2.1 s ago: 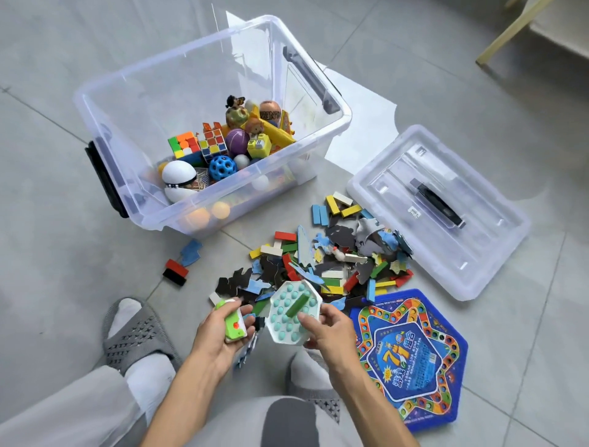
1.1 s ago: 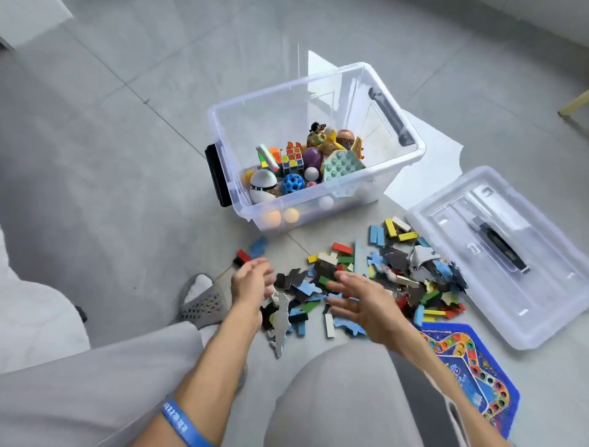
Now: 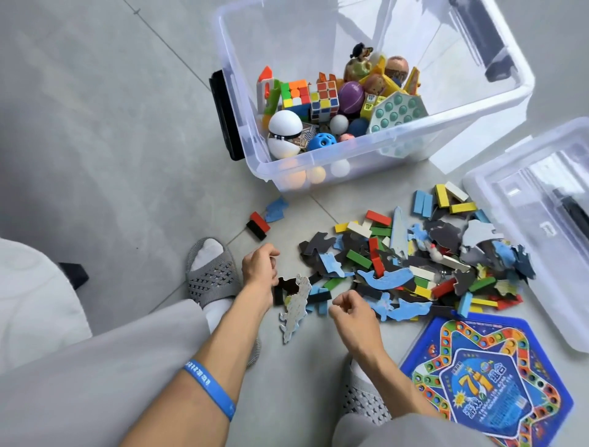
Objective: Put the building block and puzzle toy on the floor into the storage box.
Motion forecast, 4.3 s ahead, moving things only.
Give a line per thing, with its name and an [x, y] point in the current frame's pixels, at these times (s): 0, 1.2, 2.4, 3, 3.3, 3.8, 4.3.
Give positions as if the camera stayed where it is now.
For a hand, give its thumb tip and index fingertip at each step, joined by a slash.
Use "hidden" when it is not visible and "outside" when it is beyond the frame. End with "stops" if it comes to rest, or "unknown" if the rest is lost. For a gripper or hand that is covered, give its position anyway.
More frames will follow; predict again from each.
bunch of red, black and white blocks: [258, 226] [266, 273] [263, 248] [273, 249] [278, 264] hidden hidden
bunch of blue and black blocks: hidden [349, 308] [333, 304] [333, 317] [358, 296] [344, 124] [344, 124]
left hand: [274, 254]/[276, 254] [267, 265]/[269, 266] [280, 236]/[271, 240] [275, 240]/[280, 237] [280, 249]/[287, 246] [265, 86]/[304, 103] [326, 266]/[330, 253]
right hand: [332, 309]/[333, 308] [321, 310]/[336, 316] [316, 295]/[326, 302] [325, 293]/[319, 294] [348, 275]/[342, 279] [428, 125]/[383, 119] [366, 274]/[361, 260]

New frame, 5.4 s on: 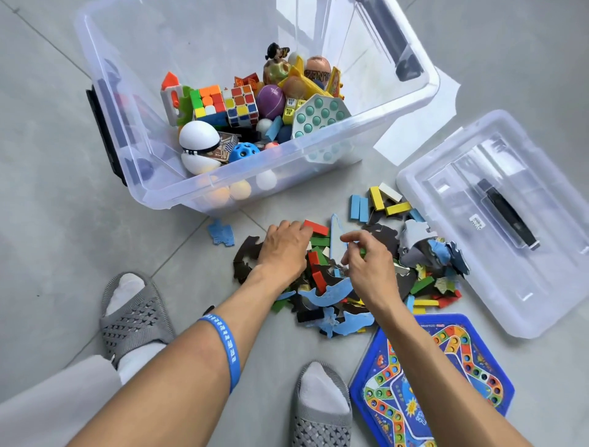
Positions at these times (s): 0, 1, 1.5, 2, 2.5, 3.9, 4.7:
bunch of red, yellow and white blocks: hidden [290, 247] [278, 249] [316, 226] [259, 258] [204, 202] hidden
bunch of green, red and white blocks: hidden [329, 264] [359, 275] [345, 256] [323, 258] [282, 199] hidden
left hand: [302, 245]/[305, 235] [280, 244]/[284, 229] [280, 238]/[288, 234] [315, 224]/[310, 223] [264, 240]/[265, 233] [132, 170]/[182, 162] [249, 299]/[286, 293]
right hand: [350, 243]/[340, 242] [320, 260]/[327, 263] [351, 259]/[349, 255] [330, 251]/[331, 249] [317, 256]/[321, 253] [298, 160]/[256, 154] [537, 371]/[464, 364]

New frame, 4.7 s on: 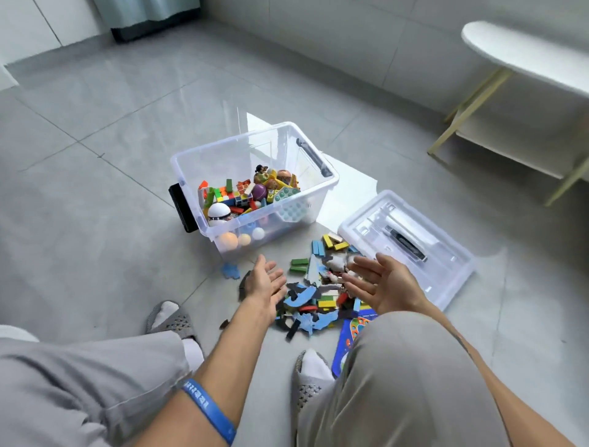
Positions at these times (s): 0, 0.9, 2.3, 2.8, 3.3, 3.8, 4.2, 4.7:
bunch of red and green blocks: hidden hidden [297, 288] [292, 289] [287, 291] [280, 303] [295, 305] [264, 224]
bunch of yellow, white and blue blocks: hidden [324, 303] [335, 301] [318, 281] [331, 293] [310, 291] [315, 292] [297, 237]
left hand: [265, 258]/[280, 266] [295, 267]/[303, 257] [304, 289]/[309, 287] [301, 300]/[301, 300] [296, 293]/[294, 289] [281, 305]/[287, 290] [299, 301]/[296, 298] [254, 205]/[264, 200]
right hand: [371, 255]/[350, 262] [328, 311]/[325, 287] [333, 290]/[328, 283] [321, 293]/[323, 289] [327, 288]/[320, 283] [310, 296]/[313, 287] [311, 286]/[309, 279] [297, 215]/[286, 214]

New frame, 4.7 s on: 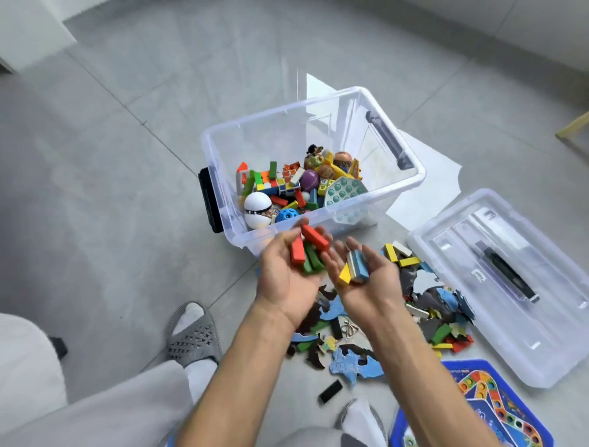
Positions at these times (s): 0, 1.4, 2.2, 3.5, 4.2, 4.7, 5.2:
long gray crocodile puzzle piece: hidden [258, 361] [265, 335] [279, 318] [265, 349] [259, 281] [253, 260]
bunch of blue and black puzzle pieces: hidden [332, 369] [323, 354] [312, 313] [329, 320] [340, 272] [349, 245]
left hand: [296, 220]/[312, 213] [263, 364]/[264, 353] [271, 356]/[266, 333] [295, 329]/[276, 320] [277, 328]/[282, 330] [291, 258]/[290, 264] [280, 241]/[282, 236]
right hand: [357, 234]/[341, 230] [323, 375]/[328, 360] [322, 361]/[324, 352] [317, 319]/[319, 305] [319, 317]/[327, 321] [333, 267]/[332, 267] [344, 233]/[339, 232]

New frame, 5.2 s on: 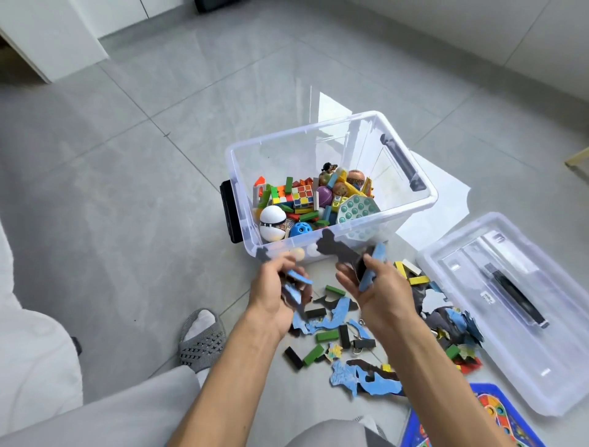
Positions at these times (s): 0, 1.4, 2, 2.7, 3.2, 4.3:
bunch of blue and black puzzle pieces: [361, 261] [301, 198] stops
blue whale puzzle piece: [335, 315] [325, 321] [332, 314] [340, 290] [324, 210] [324, 210]
bunch of small black and blue puzzle pieces: hidden [293, 313] [298, 317] [301, 303] hidden hidden
light blue and dark puzzle pieces: [345, 377] [345, 377] [345, 377] [345, 377] [345, 377] [367, 360]
left hand: [299, 255]/[301, 250] [295, 316]/[294, 314] [308, 326]/[291, 315] [305, 295]/[309, 283] [273, 237]/[284, 244] [321, 313]/[328, 308]
right hand: [359, 250]/[355, 249] [342, 324]/[335, 304] [338, 317]/[349, 308] [342, 297]/[333, 285] [342, 261]/[336, 256] [374, 358]/[369, 345]

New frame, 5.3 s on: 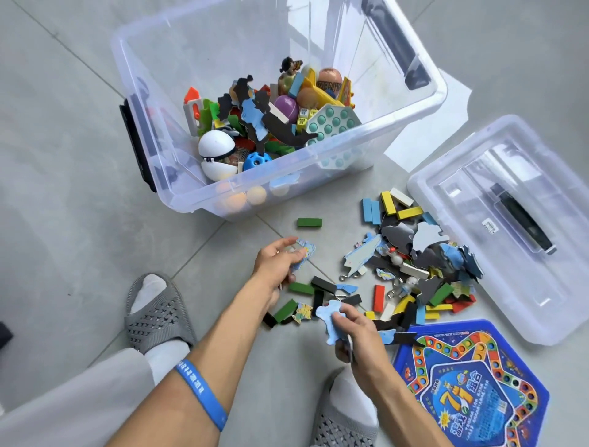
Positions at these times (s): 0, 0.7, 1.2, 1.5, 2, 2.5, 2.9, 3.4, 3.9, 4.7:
small blue patterned puzzle piece: [302, 253] [195, 116] hidden hidden hidden hidden hidden hidden hidden hidden
light blue and dark puzzle pieces: [333, 322] [298, 112] hidden hidden hidden hidden hidden hidden hidden hidden
black rectangular block: [270, 320] [270, 320] [270, 320] [270, 319] [271, 318] [257, 308] [262, 313] [269, 320] [281, 297] [299, 261]
green rectangular block: [285, 311] [285, 311] [285, 311] [285, 311] [285, 311] [285, 311] [292, 306] [275, 313] [283, 293] [297, 261]
green rectangular block: [301, 288] [301, 288] [301, 288] [301, 288] [301, 288] [301, 288] [301, 288] [301, 288] [299, 288] [291, 243]
bunch of black blocks: hidden hidden hidden [318, 304] [318, 304] [318, 297] [343, 304] [353, 315] [326, 279] [367, 257]
left hand: [302, 251]/[300, 242] [120, 65]/[212, 80] [340, 274]/[345, 278] [290, 320]/[289, 296] [272, 322]/[268, 315] [254, 297]/[265, 290] [297, 305]/[289, 297] [276, 298]/[281, 299] [300, 286]/[301, 273] [309, 238]/[304, 235]
right hand: [330, 316]/[324, 314] [364, 49]/[281, 76] [432, 328]/[399, 331] [368, 365]/[370, 340] [344, 335]/[349, 311] [318, 299]/[318, 293] [353, 303]/[354, 302] [350, 300]/[342, 290] [324, 282]/[326, 271] [351, 229]/[365, 234]

